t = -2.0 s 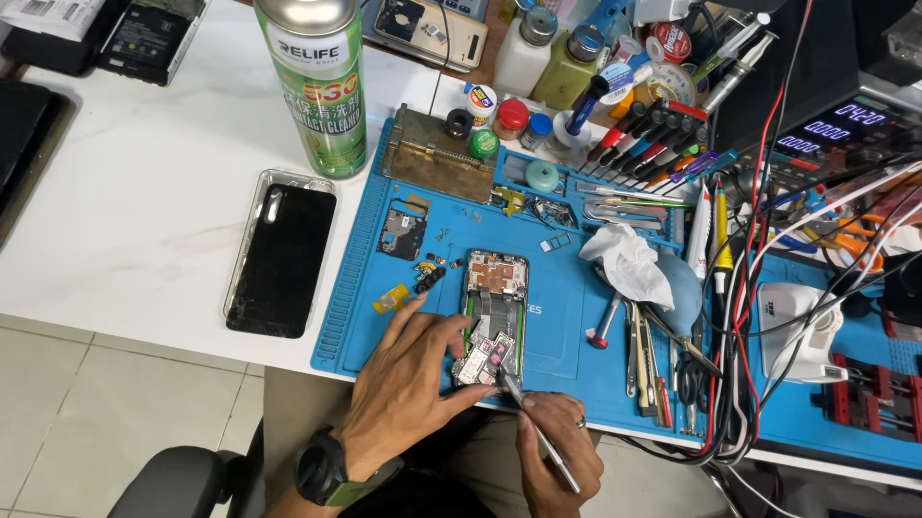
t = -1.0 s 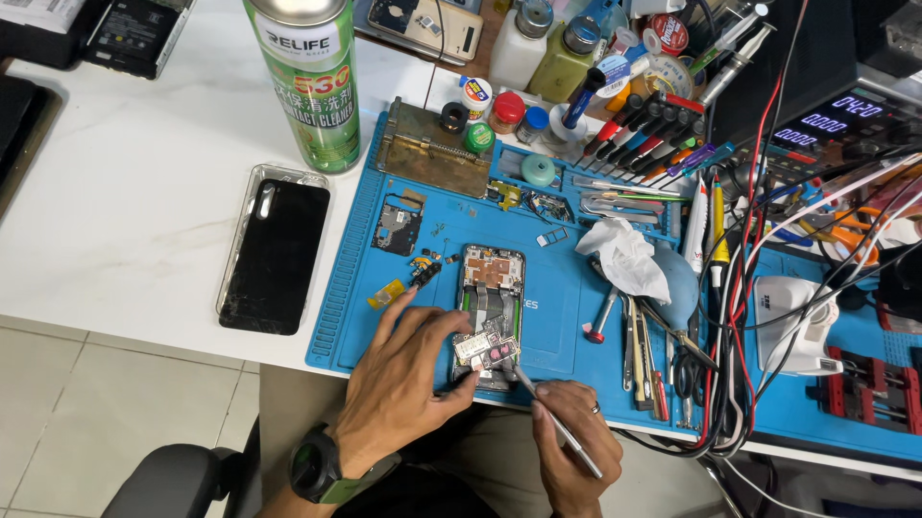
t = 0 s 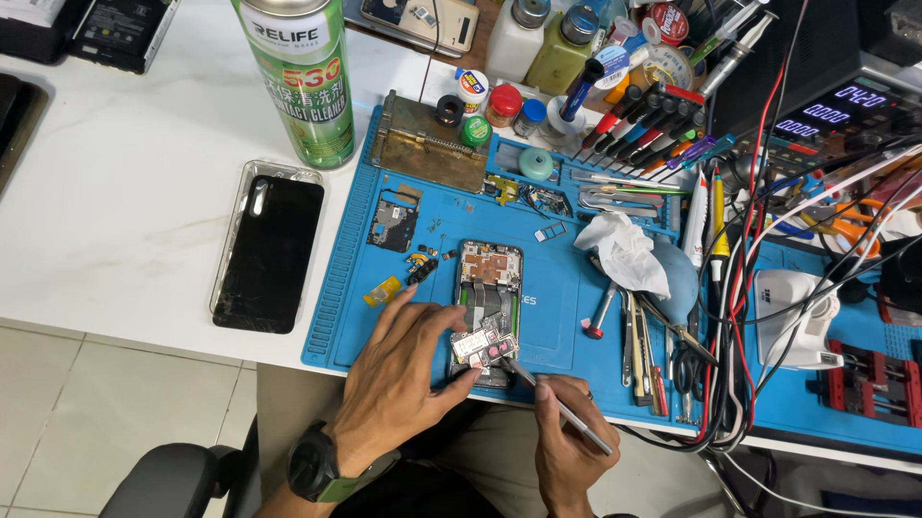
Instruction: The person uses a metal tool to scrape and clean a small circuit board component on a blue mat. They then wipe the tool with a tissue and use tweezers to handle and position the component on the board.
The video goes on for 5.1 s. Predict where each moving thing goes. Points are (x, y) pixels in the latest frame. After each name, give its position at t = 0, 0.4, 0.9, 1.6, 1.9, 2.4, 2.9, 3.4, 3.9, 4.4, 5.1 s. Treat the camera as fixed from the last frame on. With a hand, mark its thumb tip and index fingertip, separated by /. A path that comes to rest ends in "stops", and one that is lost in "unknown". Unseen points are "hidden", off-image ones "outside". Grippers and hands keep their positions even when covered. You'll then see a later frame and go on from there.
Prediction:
silver metal scraper knife: (560, 407) (562, 405) (556, 407) (553, 408) (553, 411) (552, 409) (537, 428) (521, 430) (517, 427) (519, 434) (518, 437)
left hand: (479, 368)/(465, 309) (478, 369)/(464, 311) (477, 369)/(464, 310) (479, 369)/(464, 311) (479, 370)/(463, 311) (478, 369)/(463, 312) (492, 384)/(465, 319) (472, 386)/(469, 288) (480, 394)/(474, 299) (482, 401)/(474, 306) (487, 404)/(475, 309)
right hand: (541, 388)/(542, 381) (547, 385)/(543, 382) (536, 385)/(537, 380) (534, 387)/(532, 386) (536, 390)/(533, 389) (535, 389)/(535, 391) (515, 400)/(517, 398) (501, 405)/(507, 399) (499, 401)/(505, 395) (499, 408)/(505, 402) (501, 409)/(503, 403)

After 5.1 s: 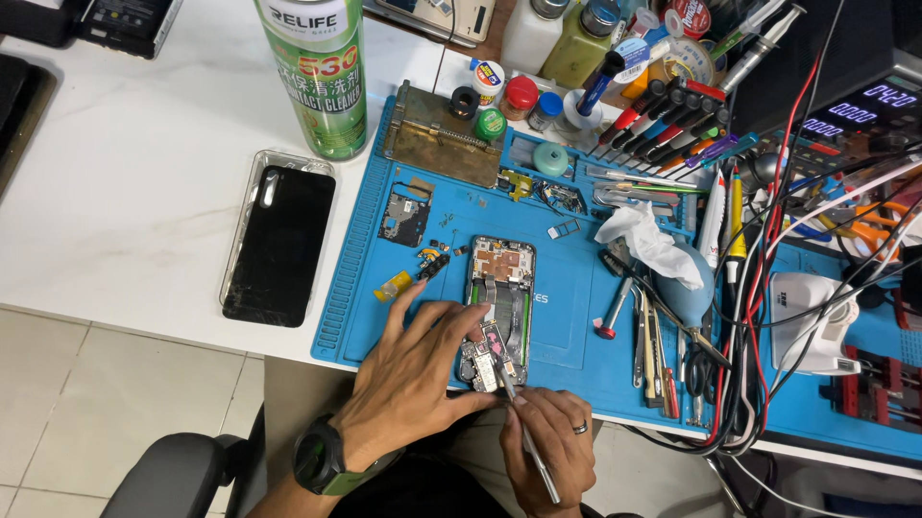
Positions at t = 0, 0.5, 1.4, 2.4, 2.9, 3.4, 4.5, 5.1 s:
silver metal scraper knife: (529, 437) (527, 431) (554, 412) (560, 412) (559, 410) (577, 398) (561, 402) (559, 399)
left hand: (497, 402)/(487, 307) (492, 398)/(488, 306) (486, 390)/(485, 307) (487, 391)/(485, 308) (488, 392)/(485, 311) (490, 394)/(488, 309) (484, 391)/(486, 310) (483, 389)/(487, 309)
right hand: (511, 408)/(514, 403) (507, 404)/(513, 399) (529, 397)/(535, 388) (537, 394)/(539, 387) (540, 392)/(542, 387) (561, 379)/(556, 377) (539, 387)/(541, 379) (536, 385)/(537, 377)

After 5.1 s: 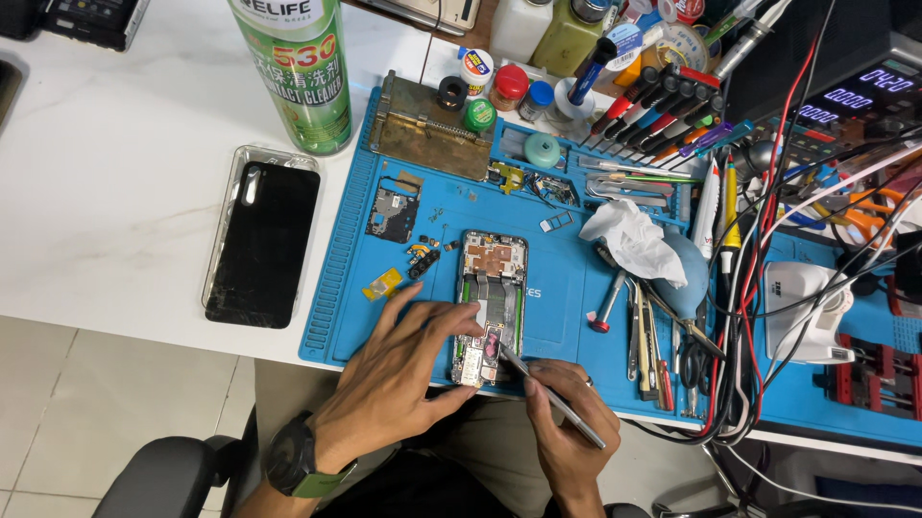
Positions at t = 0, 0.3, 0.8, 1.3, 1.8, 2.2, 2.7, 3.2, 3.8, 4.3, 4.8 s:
silver metal scraper knife: (553, 396) (552, 399) (555, 396) (555, 395) (560, 392) (563, 392) (566, 398) (568, 400) (563, 400) (569, 403) (564, 412)
small phone circuit board: (477, 357) (477, 357) (478, 355) (474, 341) (480, 334) stops
left hand: (475, 388)/(478, 307) (476, 388)/(479, 308) (501, 382)/(453, 322) (462, 368)/(457, 306) (458, 360)/(461, 294) (466, 361)/(467, 299) stops
right hand: (529, 382)/(531, 374) (526, 384)/(529, 374) (533, 385)/(535, 375) (532, 387)/(535, 379) (536, 386)/(539, 377) (539, 384)/(544, 373) (541, 390)/(546, 381) (542, 390)/(547, 381) (537, 390)/(542, 383) (543, 392)/(547, 385) (541, 405)/(540, 393)

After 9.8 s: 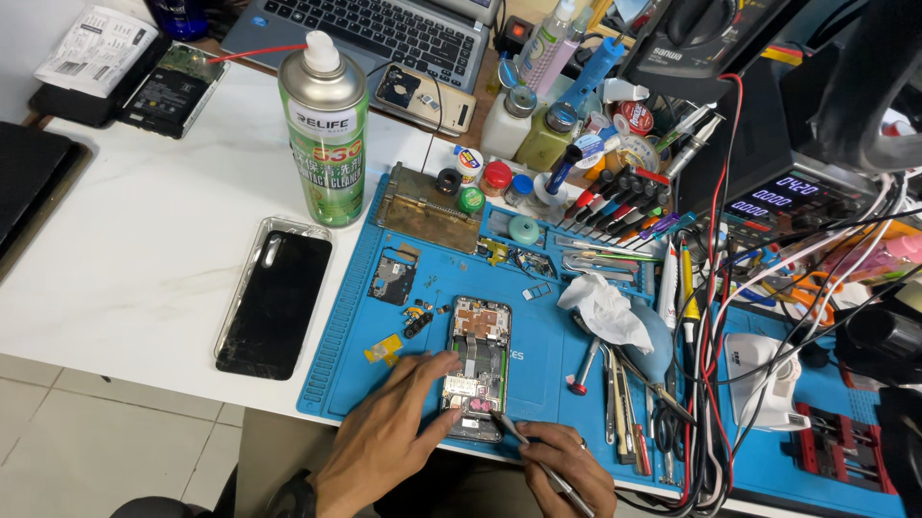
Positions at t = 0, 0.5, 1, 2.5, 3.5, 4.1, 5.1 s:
silver metal scraper knife: (543, 465) (547, 466) (537, 463) (515, 456) (524, 460) (533, 463) (541, 469)
right hand: (520, 456)/(518, 447) (525, 456)/(519, 451) (517, 457)/(515, 449) (502, 460)/(504, 448) (510, 454)/(507, 449) stops

